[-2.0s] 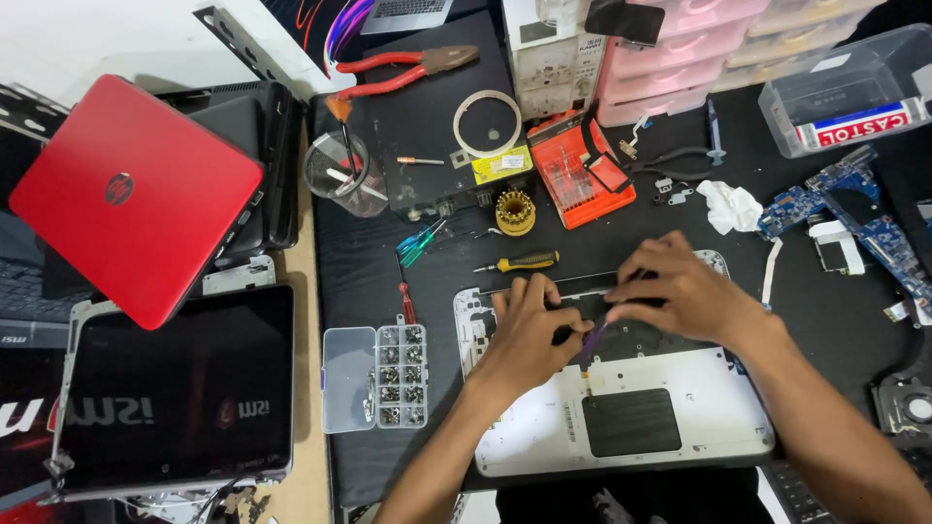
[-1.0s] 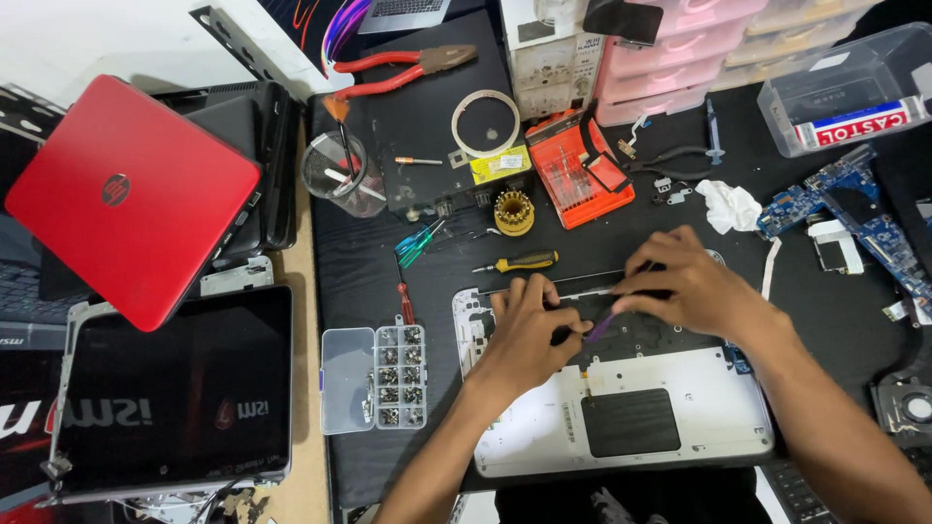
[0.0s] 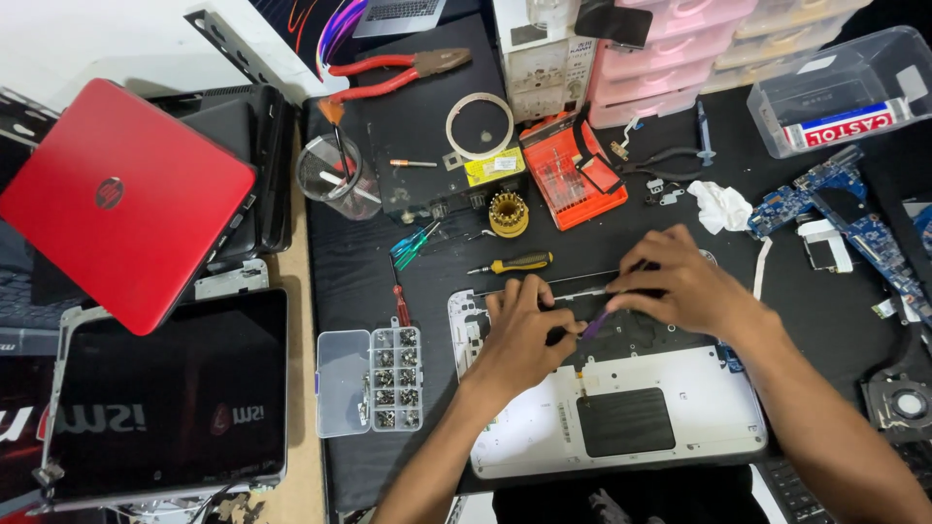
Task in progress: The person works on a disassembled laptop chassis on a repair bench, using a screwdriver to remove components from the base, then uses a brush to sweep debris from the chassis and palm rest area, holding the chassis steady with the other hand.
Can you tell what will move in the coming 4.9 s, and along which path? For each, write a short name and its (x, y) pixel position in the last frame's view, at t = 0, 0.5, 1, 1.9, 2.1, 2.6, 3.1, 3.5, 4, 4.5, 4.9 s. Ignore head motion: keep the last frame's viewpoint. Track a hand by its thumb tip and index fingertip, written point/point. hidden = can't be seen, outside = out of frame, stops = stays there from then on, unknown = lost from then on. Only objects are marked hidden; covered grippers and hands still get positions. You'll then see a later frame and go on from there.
purple toothbrush: (604, 313) (589, 335) (591, 331) (606, 311) (602, 315) (596, 325) (599, 318) (604, 312) stops
right hand: (603, 309)/(614, 296) (592, 328)/(600, 314) (594, 323)/(603, 310) (607, 308)/(616, 295) (601, 312)/(612, 299) (597, 320)/(604, 307) (598, 311)/(609, 300) (604, 303)/(615, 292) (613, 295)/(620, 285) stops

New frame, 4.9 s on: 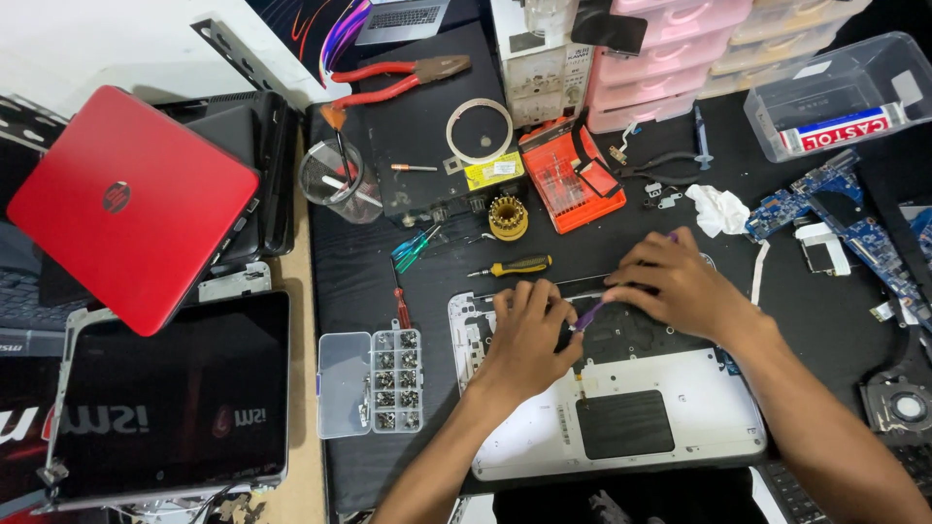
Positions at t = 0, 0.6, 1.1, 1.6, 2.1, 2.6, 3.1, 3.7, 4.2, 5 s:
purple toothbrush: (600, 306) (599, 303) (598, 304) (603, 302) (602, 294) (605, 295) (597, 296) (587, 297) (578, 303) (600, 258)
left hand: (577, 338)/(566, 329) (576, 334)/(565, 327) (576, 333)/(563, 326) (575, 331)/(563, 332) (576, 326)/(560, 327) (574, 328)/(567, 316) (565, 328)/(559, 305) (545, 324)/(543, 320) (543, 322)/(543, 322) (538, 320)/(538, 320)
right hand: (605, 296)/(612, 288) (606, 290)/(614, 284) (602, 294)/(612, 288) (603, 292)/(613, 286) (603, 287)/(614, 280) (612, 282)/(623, 275) (605, 291)/(606, 285) (599, 290)/(597, 288) (593, 299)/(589, 297) (624, 250)/(617, 249)

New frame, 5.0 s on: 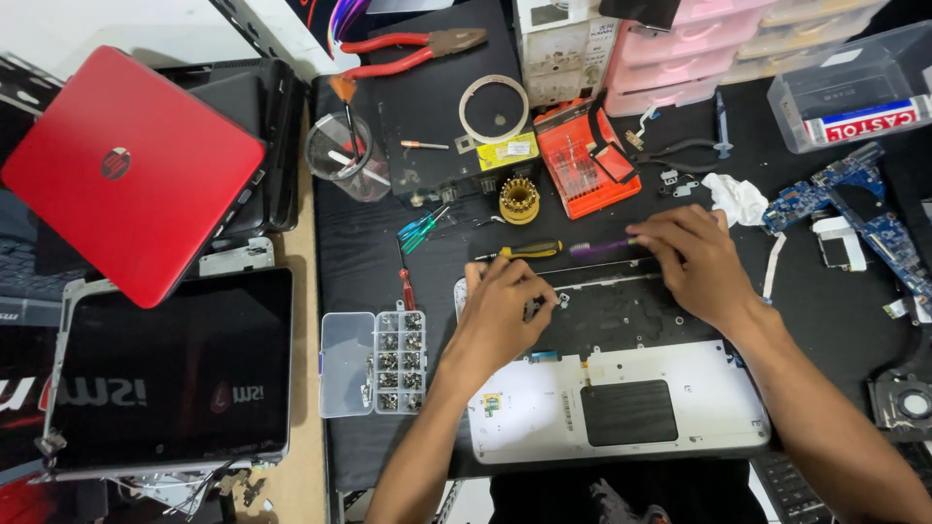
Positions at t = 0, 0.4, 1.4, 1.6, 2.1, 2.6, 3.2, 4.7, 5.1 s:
yellow and black screwdriver: (527, 250) (527, 250) (520, 250) (525, 250) (594, 233) (506, 272) (487, 275) (499, 276) (507, 273)
left hand: (549, 306)/(549, 306) (560, 307)/(564, 301) (467, 293)/(470, 292) (462, 289)/(473, 291) (468, 288)/(482, 263) (463, 296)/(468, 289) (441, 286)/(443, 272) (453, 290)/(458, 285) (373, 270)/(376, 268)
right hand: (640, 237)/(632, 236) (630, 244)/(620, 236) (542, 258)/(536, 239) (548, 254)/(539, 236) (615, 226)/(601, 213) (478, 284)/(471, 272) (479, 284)/(479, 280) (488, 285)/(475, 274) (469, 267)/(484, 293)

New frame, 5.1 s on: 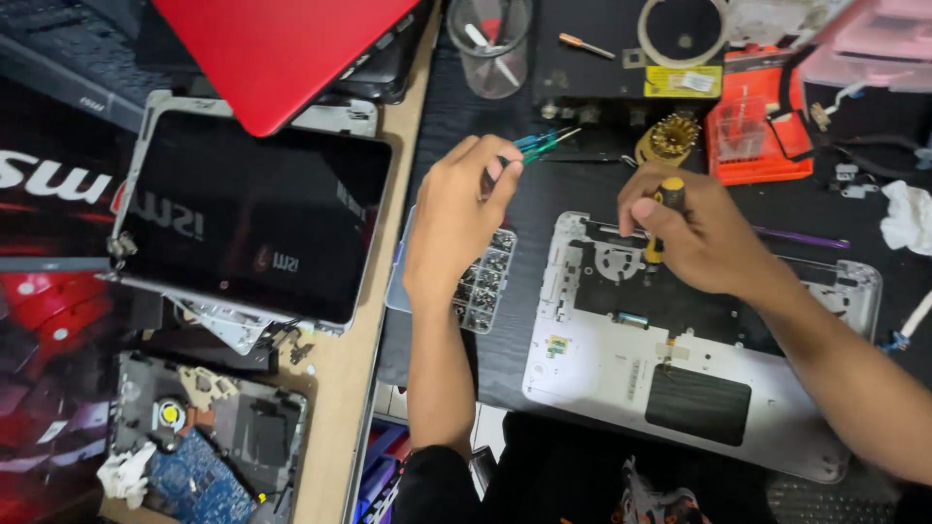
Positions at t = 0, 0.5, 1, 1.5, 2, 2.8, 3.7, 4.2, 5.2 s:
yellow and black screwdriver: (663, 218) (549, 225) (492, 242) (487, 243) (501, 228) (519, 220) (513, 228) (516, 228) (566, 239)
left hand: (515, 169)/(520, 168) (450, 255)/(451, 251) (445, 265)/(451, 252) (443, 266)/(449, 255) (466, 258)/(461, 253) (467, 259)/(463, 257) (464, 256)/(464, 254) (470, 261)/(462, 252) (505, 266)/(502, 262)
right hand: (635, 197)/(627, 232) (539, 227)/(537, 221) (479, 245)/(478, 233) (476, 250)/(472, 235) (487, 233)/(484, 221) (508, 219)/(502, 211) (503, 230)/(496, 220) (508, 230)/(499, 221) (551, 241)/(546, 227)

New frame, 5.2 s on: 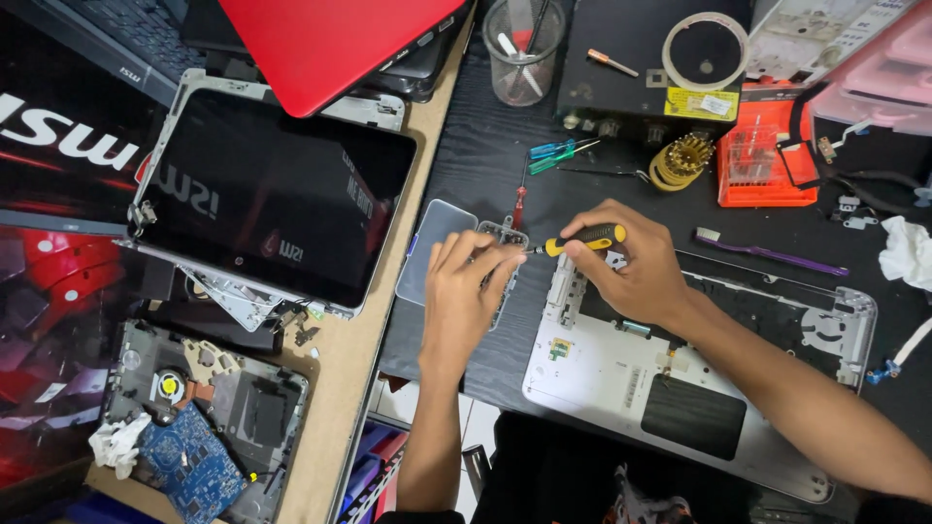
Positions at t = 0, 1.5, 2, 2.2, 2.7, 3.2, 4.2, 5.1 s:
yellow and black screwdriver: (584, 239) (619, 216) (599, 232) (602, 220) (597, 232) hidden hidden hidden
left hand: (523, 260)/(521, 256) (569, 289)/(590, 256) (573, 288)/(588, 258) (575, 279)/(587, 256) (571, 275)/(586, 258) (568, 281)/(582, 268) stops
right hand: (570, 240)/(566, 226) (599, 227)/(604, 222) (586, 251)/(585, 228) (591, 243)/(583, 219) (604, 243)/(596, 226) (600, 240)/(585, 230) (605, 241)/(587, 234) (596, 244)/(586, 238)

